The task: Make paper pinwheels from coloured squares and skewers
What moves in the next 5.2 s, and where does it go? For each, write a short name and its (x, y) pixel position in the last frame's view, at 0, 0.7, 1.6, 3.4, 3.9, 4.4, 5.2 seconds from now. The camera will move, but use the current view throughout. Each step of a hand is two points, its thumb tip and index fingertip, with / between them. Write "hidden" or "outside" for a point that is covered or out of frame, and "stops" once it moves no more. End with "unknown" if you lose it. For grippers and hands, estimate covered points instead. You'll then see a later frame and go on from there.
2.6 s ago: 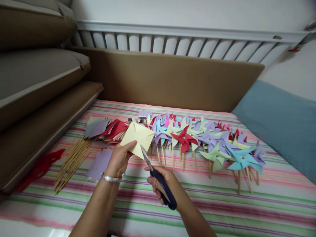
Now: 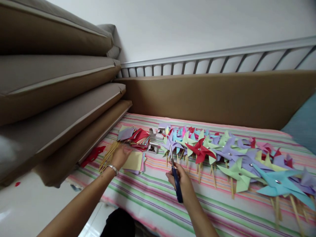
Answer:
scissors with dark blue handles: (174, 173) (169, 173) (166, 174) (164, 174) stops
lilac paper square: (127, 134) (129, 132) hidden (129, 131) (135, 133) stops
left hand: (131, 151)/(128, 146) (124, 140)/(128, 134) unknown
right hand: (166, 173)/(169, 164) (163, 174)/(164, 164) (160, 175)/(161, 165) (159, 176)/(159, 167) stops

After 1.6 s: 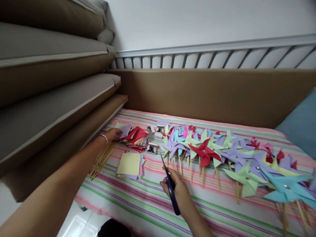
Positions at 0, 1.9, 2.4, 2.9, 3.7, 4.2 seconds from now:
lilac paper square: hidden (124, 130) (132, 132) stops

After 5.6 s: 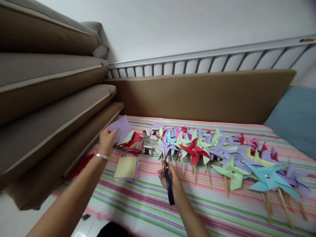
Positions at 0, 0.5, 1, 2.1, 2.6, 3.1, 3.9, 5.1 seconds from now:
scissors with dark blue handles: hidden (174, 170) (166, 175) (161, 183) (160, 183) (158, 183) (155, 182) (160, 181)
lilac paper square: (120, 128) (155, 163) (147, 154) (144, 154) (144, 154) (139, 150) (144, 149) (144, 149)
left hand: (118, 129)/(119, 129) (152, 158)/(153, 159) (146, 155)/(146, 155) (143, 155)/(144, 154) (142, 155)/(143, 154) (139, 152)/(139, 151) (145, 153)/(144, 151) (145, 153)/(145, 150)

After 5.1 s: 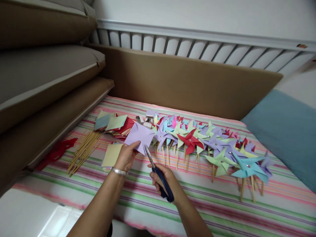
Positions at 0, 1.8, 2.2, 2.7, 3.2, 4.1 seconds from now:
scissors with dark blue handles: (156, 171) (178, 161) (176, 163) (153, 174) (151, 176) (152, 172)
lilac paper square: (140, 138) (161, 149) (157, 157) (142, 141) stops
left hand: (141, 142)/(140, 138) (162, 153)/(162, 149) (154, 152)/(154, 151) (141, 141)/(138, 139) stops
right hand: (148, 171)/(148, 166) (169, 159)/(174, 151) (166, 163)/(170, 151) (150, 171)/(147, 169) (146, 172)/(144, 173) (145, 171)/(144, 168)

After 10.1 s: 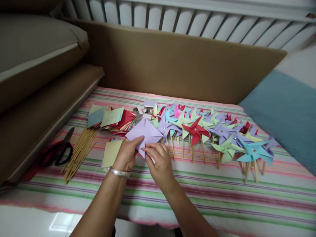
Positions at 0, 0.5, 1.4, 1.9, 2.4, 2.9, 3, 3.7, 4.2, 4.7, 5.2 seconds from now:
lilac paper square: (144, 135) (153, 136) (156, 140) (155, 146) (161, 145) (143, 138) (141, 137) (151, 140) (153, 143) (155, 145) (161, 157)
left hand: (146, 136)/(144, 133) (153, 139)/(151, 133) (160, 145)/(160, 140) (155, 148)/(156, 142) (161, 147)/(161, 144) (142, 138)/(141, 136) (141, 137)/(140, 136) (149, 144)/(149, 143) (153, 148)/(151, 149) (154, 150)/(153, 151) (158, 159)/(156, 159)
right hand: (148, 153)/(141, 149) (153, 147)/(152, 149) (159, 144)/(159, 146) (162, 147)/(169, 131) (162, 145)/(166, 134) (153, 152)/(149, 142) (151, 153)/(144, 147) (153, 150)/(150, 150) (154, 149)/(153, 150) (154, 149)/(155, 149) (159, 157)/(158, 137)

